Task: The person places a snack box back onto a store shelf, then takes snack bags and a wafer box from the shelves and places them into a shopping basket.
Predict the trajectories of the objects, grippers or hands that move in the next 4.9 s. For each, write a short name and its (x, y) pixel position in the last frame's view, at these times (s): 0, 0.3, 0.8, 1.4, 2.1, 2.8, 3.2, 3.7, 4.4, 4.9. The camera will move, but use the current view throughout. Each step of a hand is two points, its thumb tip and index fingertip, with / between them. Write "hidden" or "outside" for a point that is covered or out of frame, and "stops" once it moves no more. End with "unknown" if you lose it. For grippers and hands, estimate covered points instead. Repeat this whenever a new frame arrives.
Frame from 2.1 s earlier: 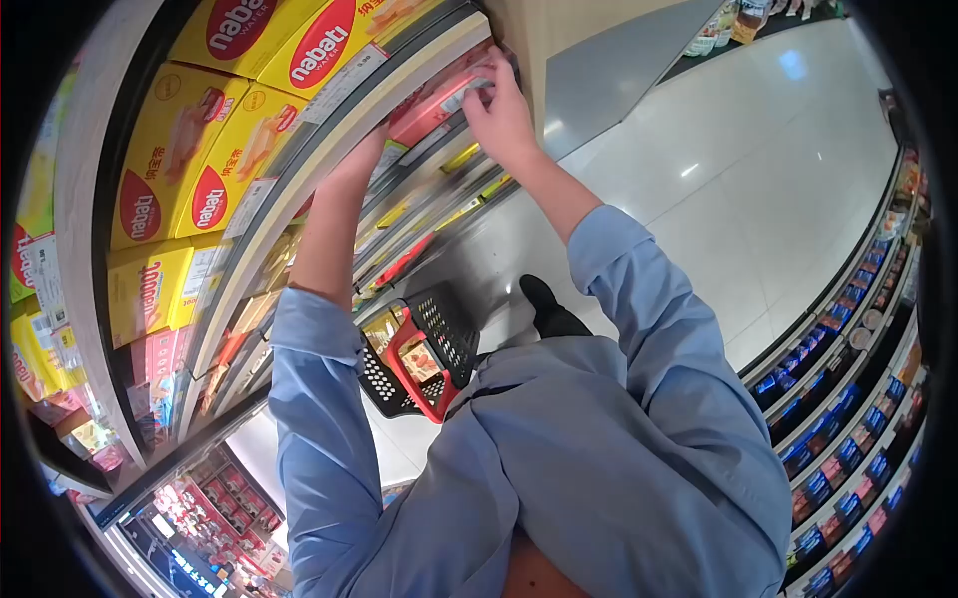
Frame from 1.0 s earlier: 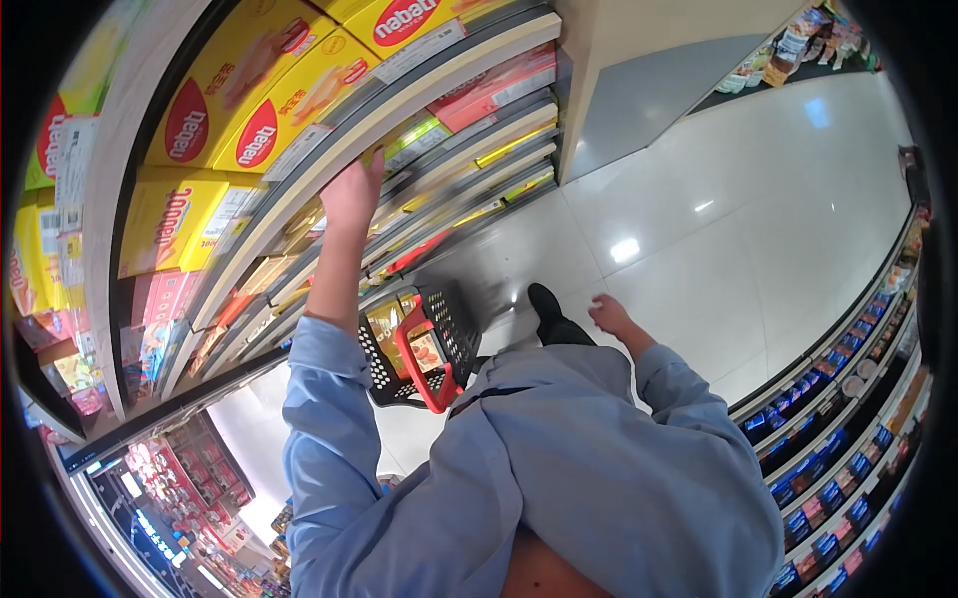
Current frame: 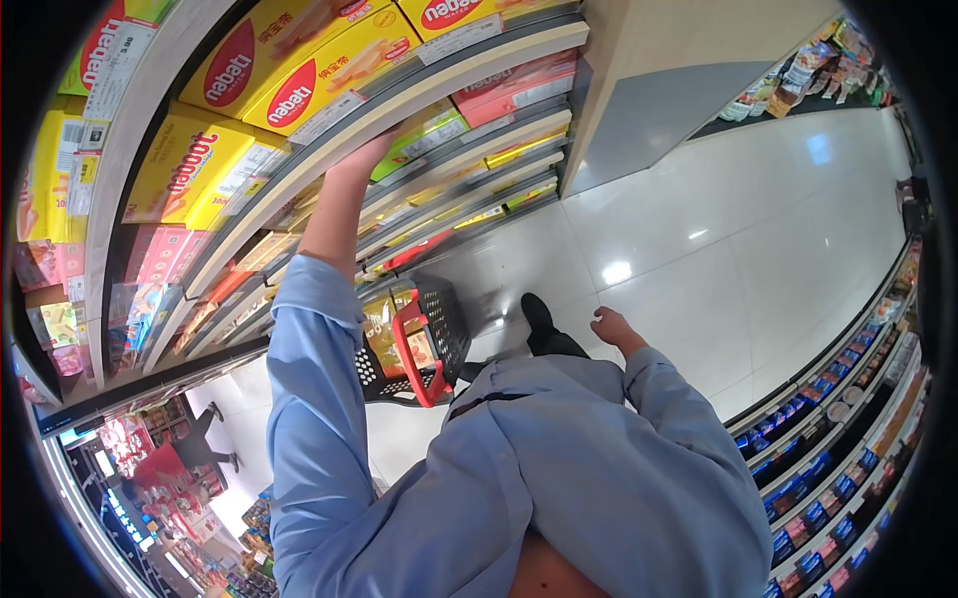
black shopping basket with red handle: (412, 341) (412, 341) (412, 341) (412, 341) (412, 341) (412, 341) (412, 341) (412, 341) (354, 372) (355, 349)
left hand: (330, 97)/(362, 74) (329, 95)/(364, 69) (338, 91)/(366, 71) (409, 298)/(377, 272) (277, 260)/(249, 238) (286, 220)/(278, 212) (283, 214)/(274, 206) (287, 230)/(272, 211) (366, 416)/(361, 411) (358, 404)/(360, 397)
right hand: (593, 322)/(597, 314) (602, 319)/(606, 309) (588, 319)/(592, 310) (587, 321)/(591, 312) (442, 341)/(448, 320) (349, 219)/(367, 189) (345, 211)/(362, 179) (353, 223)/(368, 195) (355, 348)/(353, 329) (403, 406)/(418, 389)

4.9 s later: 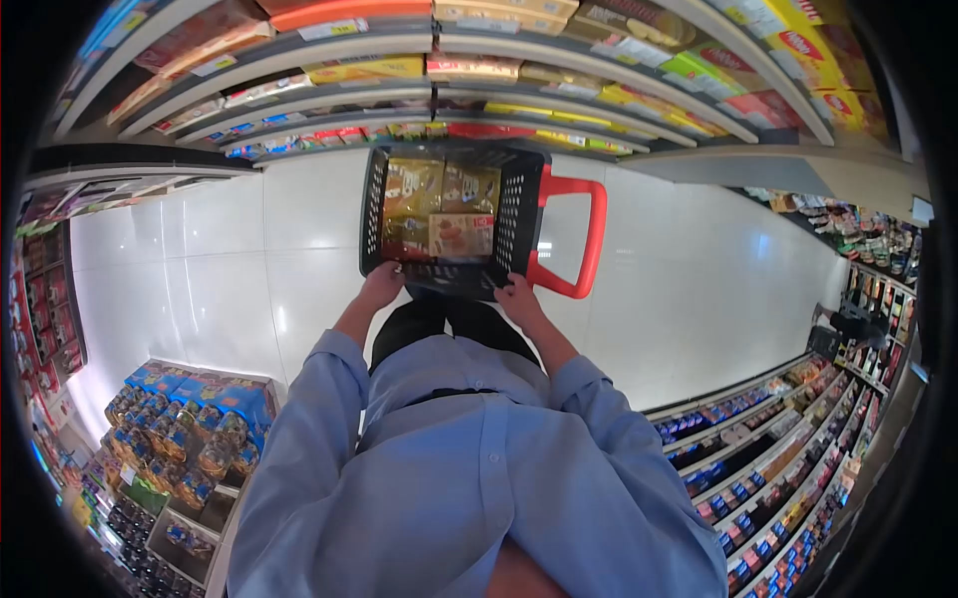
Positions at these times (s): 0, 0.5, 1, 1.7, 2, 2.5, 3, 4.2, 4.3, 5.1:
beige biscuit box: (461, 235) (460, 234) (457, 239) (451, 234) (488, 266) (574, 332) (404, 297) (443, 237) (459, 206) (536, 1)
left hand: (401, 275)/(398, 265) (429, 252)/(429, 244) (448, 231)/(441, 227) (412, 244)/(424, 233) (441, 296)/(457, 277) (441, 406)/(504, 353) (301, 347)/(344, 300) (349, 264)/(372, 258) (360, 235)/(384, 231) outside
right hand: (495, 292)/(510, 276) (479, 243)/(489, 238) (480, 242)/(489, 235) (519, 241)/(519, 226) (578, 306)/(570, 276) (686, 371)/(684, 331) (568, 379)/(482, 352) (507, 278)/(495, 279) (534, 247)/(519, 253) (627, 25)/(597, 30)

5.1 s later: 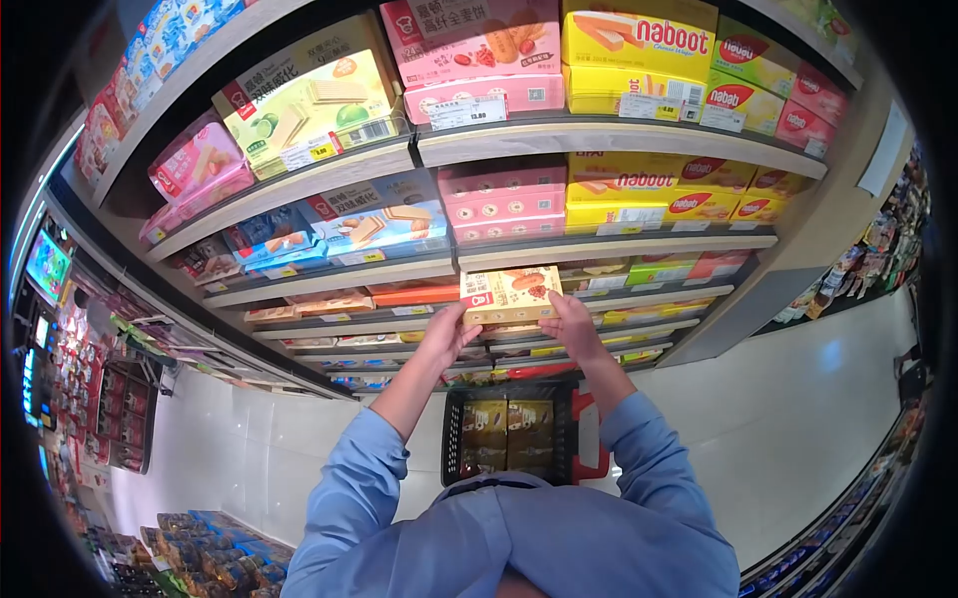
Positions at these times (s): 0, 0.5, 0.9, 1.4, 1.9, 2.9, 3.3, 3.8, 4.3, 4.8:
beige biscuit box: (510, 295) (503, 283) (505, 280) (504, 283) (499, 284) (515, 275) stops
left hand: (463, 303)/(474, 303) (459, 282)/(467, 284) (472, 274)/(470, 283) (471, 273)/(471, 281) (558, 288)/(549, 263) (564, 274)/(556, 257) (541, 274)/(531, 260) (536, 279)/(529, 261) (540, 444)/(556, 421) (545, 477)/(577, 457)
right hand: (554, 294)/(546, 300) (545, 275)/(537, 279) (543, 269)/(552, 280) (542, 269)/(550, 278) (620, 254)/(616, 263) (630, 264)/(637, 261) (608, 292)/(617, 286) (578, 304)/(583, 296) (595, 426)/(603, 420) (588, 450)/(600, 430)

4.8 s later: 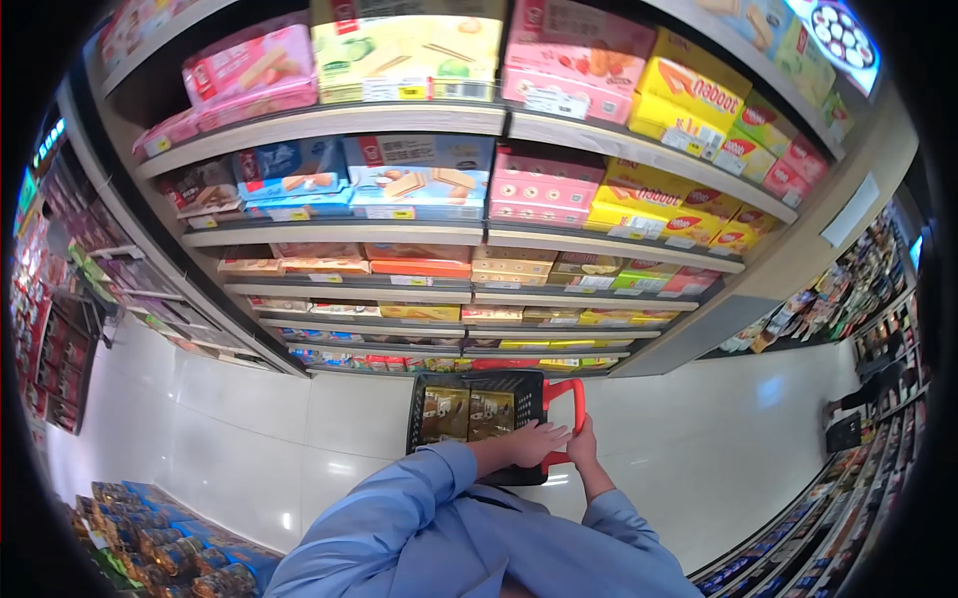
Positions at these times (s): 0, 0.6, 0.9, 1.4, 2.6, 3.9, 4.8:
black shopping basket with red handle: (479, 423) (446, 422) (422, 417) (409, 413) (507, 423) (623, 435) (680, 426)
left hand: (538, 453)/(569, 435) (505, 452)/(529, 431) (503, 446)/(522, 426) (491, 449)/(504, 421) (615, 466)/(631, 432) (729, 436)/(730, 412) (766, 411)/(761, 401)
right hand: (572, 431)/(584, 413) (536, 438)/(546, 416) (506, 432)/(512, 408) (478, 426)/(477, 411) (609, 443)/(604, 434) (732, 518)/(726, 521) (777, 404)/(772, 398)

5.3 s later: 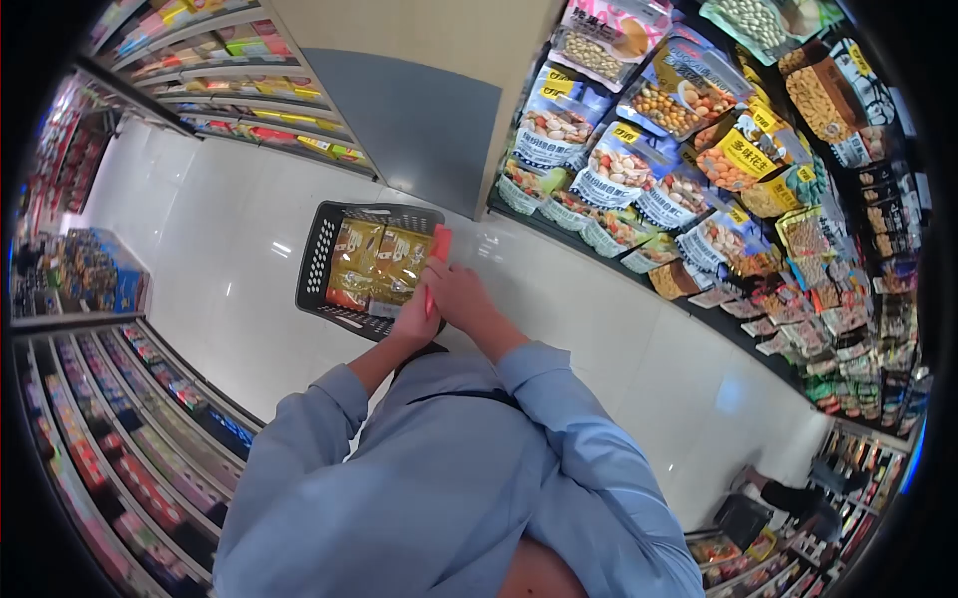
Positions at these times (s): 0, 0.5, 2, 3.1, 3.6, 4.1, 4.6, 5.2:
black shopping basket with red handle: (374, 269) (439, 284) (586, 318) (617, 319) (642, 321) (655, 336) stops
pink snack bag: hidden hidden (905, 280) (905, 280) (905, 280) (905, 280) (908, 285) (914, 323)
left hand: (439, 306)/(428, 283) (547, 341)/(534, 314) (707, 385)/(701, 363) (639, 387)/(628, 383) (763, 371)/(755, 362) (850, 337)/(850, 324) (898, 303)/(898, 283) (915, 334)/(915, 320)
right hand: (437, 293)/(433, 281) (550, 326)/(548, 317) (715, 359)/(709, 351) (728, 376)/(726, 372) (746, 379)/(742, 377) (867, 331)/(866, 328) (903, 305)/(902, 293) (916, 336)/(916, 328)

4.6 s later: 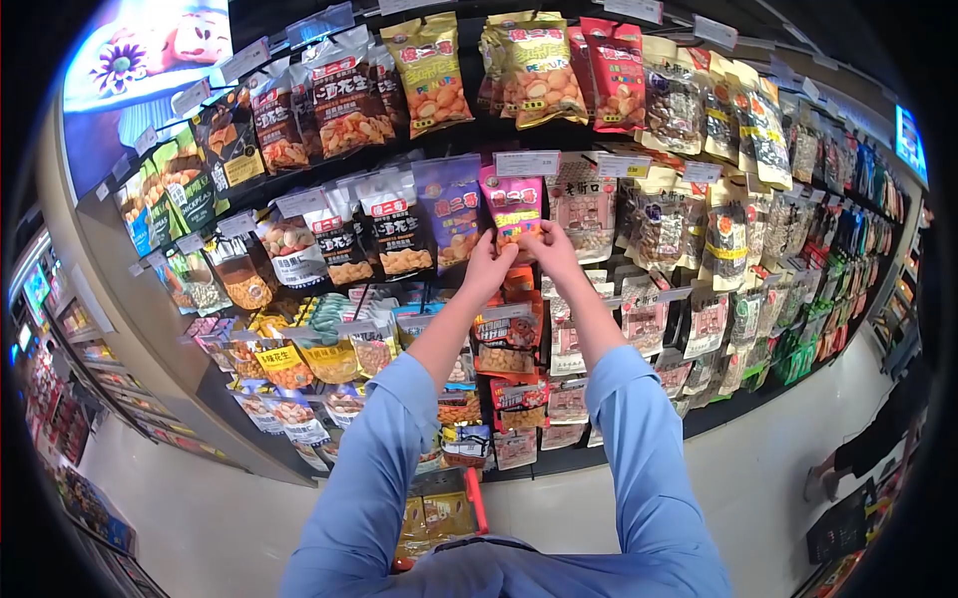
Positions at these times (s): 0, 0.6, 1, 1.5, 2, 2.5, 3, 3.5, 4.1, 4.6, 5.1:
black shopping basket with red handle: (434, 516) (434, 516) (434, 516) (434, 516) (434, 516) (434, 516) (434, 516) (416, 527) (375, 522) (327, 510) (312, 505)
pink snack bag: (513, 206) (523, 217) (526, 214) (494, 325) (407, 507) (368, 528) (421, 518) (491, 510) stops
left hand: (516, 247)/(505, 233) (519, 222)/(513, 216) (512, 218)/(511, 213) (502, 367)/(492, 332) (415, 518)/(424, 518) (371, 542)/(380, 536) (338, 572)/(334, 566) (329, 575)/(327, 570) (245, 591)/(245, 589) (273, 572)/(275, 568) (263, 409)/(261, 398)
right hand: (523, 235)/(534, 223) (542, 215)/(548, 207) (549, 216)/(558, 204) (524, 385)/(534, 350) (416, 525)/(415, 518) (371, 541)/(378, 535) (437, 518)/(441, 513) (464, 512)/(473, 514) (412, 526)/(421, 526) (343, 511)/(352, 512) (320, 503)/(330, 500)

